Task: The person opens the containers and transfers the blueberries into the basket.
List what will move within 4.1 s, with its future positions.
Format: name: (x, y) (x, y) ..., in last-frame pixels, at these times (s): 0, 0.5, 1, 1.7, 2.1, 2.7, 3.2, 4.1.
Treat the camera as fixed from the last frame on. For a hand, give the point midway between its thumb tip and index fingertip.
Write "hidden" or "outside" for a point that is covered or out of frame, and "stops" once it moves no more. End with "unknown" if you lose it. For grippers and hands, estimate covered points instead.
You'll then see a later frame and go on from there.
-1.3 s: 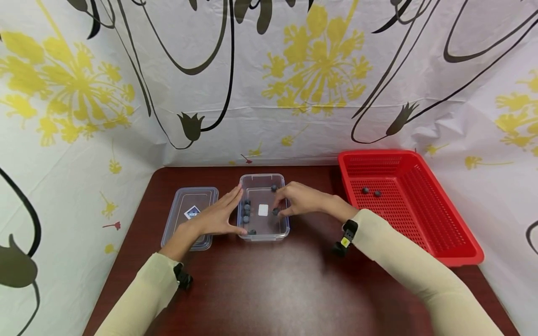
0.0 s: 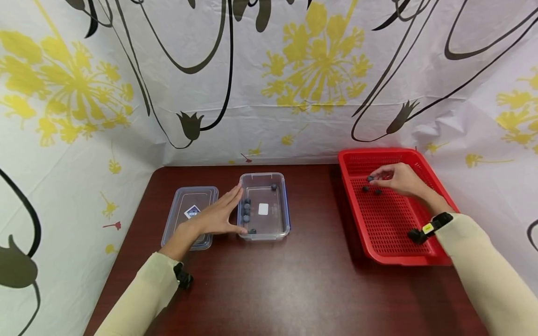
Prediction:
blueberry: (370, 178) (386, 189) (385, 193) stops
right hand: (376, 182) (392, 190) (391, 195) (381, 182) (355, 179) (301, 192) (269, 209) (259, 230)

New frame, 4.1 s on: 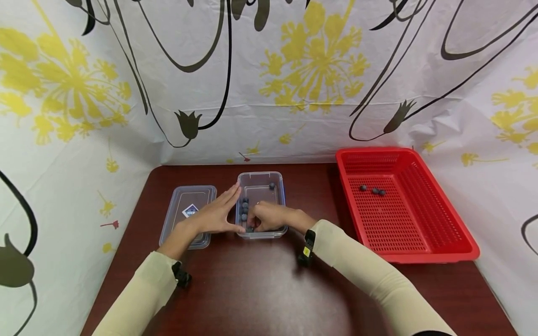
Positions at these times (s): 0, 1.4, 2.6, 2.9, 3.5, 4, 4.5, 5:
blueberry: (250, 230) (265, 210) (342, 175) (359, 174) (370, 184) stops
right hand: (257, 229) (270, 210) (348, 178) (364, 177) (377, 184) (374, 187) (366, 169) (324, 176)

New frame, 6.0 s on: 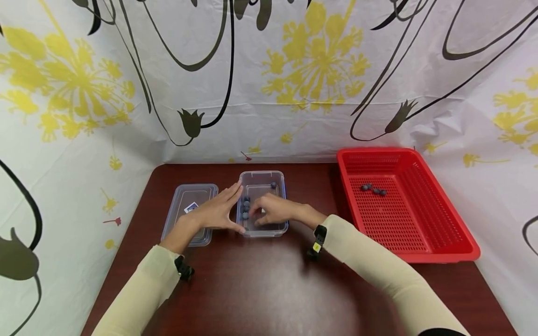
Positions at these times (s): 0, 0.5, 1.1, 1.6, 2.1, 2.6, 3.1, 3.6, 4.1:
blueberry: hidden hidden hidden (261, 212) (295, 195) (335, 182) (365, 182) (369, 192) (367, 195)
right hand: (257, 221) (251, 230) (252, 227) (265, 213) (301, 197) (340, 185) (370, 184) (376, 194) (375, 195)

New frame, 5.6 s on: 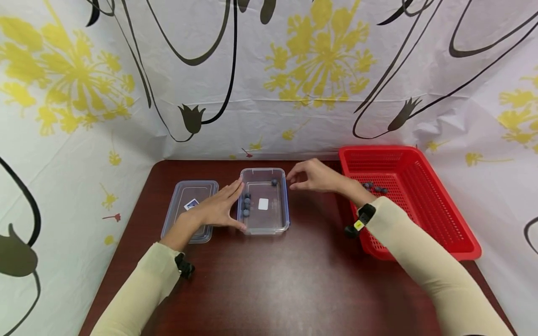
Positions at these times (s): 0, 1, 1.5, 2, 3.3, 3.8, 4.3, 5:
blueberry: (245, 213) (245, 213) (247, 213) (252, 210) (322, 186) (361, 180) (379, 193) (377, 195)
right hand: (294, 185) (254, 213) (252, 214) (258, 210) (326, 188) (364, 182) (385, 194) (383, 187)

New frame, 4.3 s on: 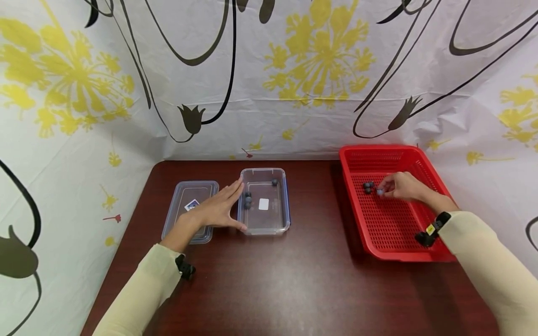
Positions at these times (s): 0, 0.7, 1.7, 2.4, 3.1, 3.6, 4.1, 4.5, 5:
blueberry: (247, 205) (247, 205) (247, 205) (247, 205) (247, 205) (249, 205) (254, 200) (275, 187) (326, 182)
right hand: (386, 194) (383, 187) (298, 183) (260, 201) (255, 207) (252, 208) (258, 201) (280, 189) (328, 184)

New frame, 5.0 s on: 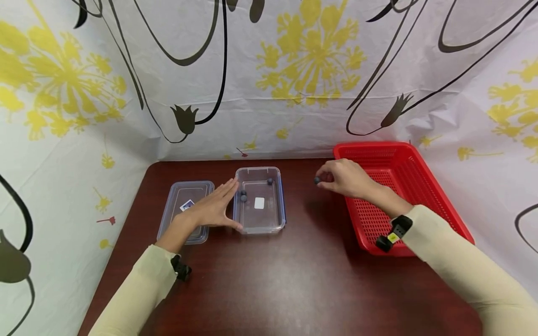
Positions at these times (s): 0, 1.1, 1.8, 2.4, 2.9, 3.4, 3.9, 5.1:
blueberry: (317, 180) (376, 189) (410, 223) stops
right hand: (322, 182) (384, 192) (371, 178) (318, 176) (280, 186) (258, 194) (252, 199) (253, 198)

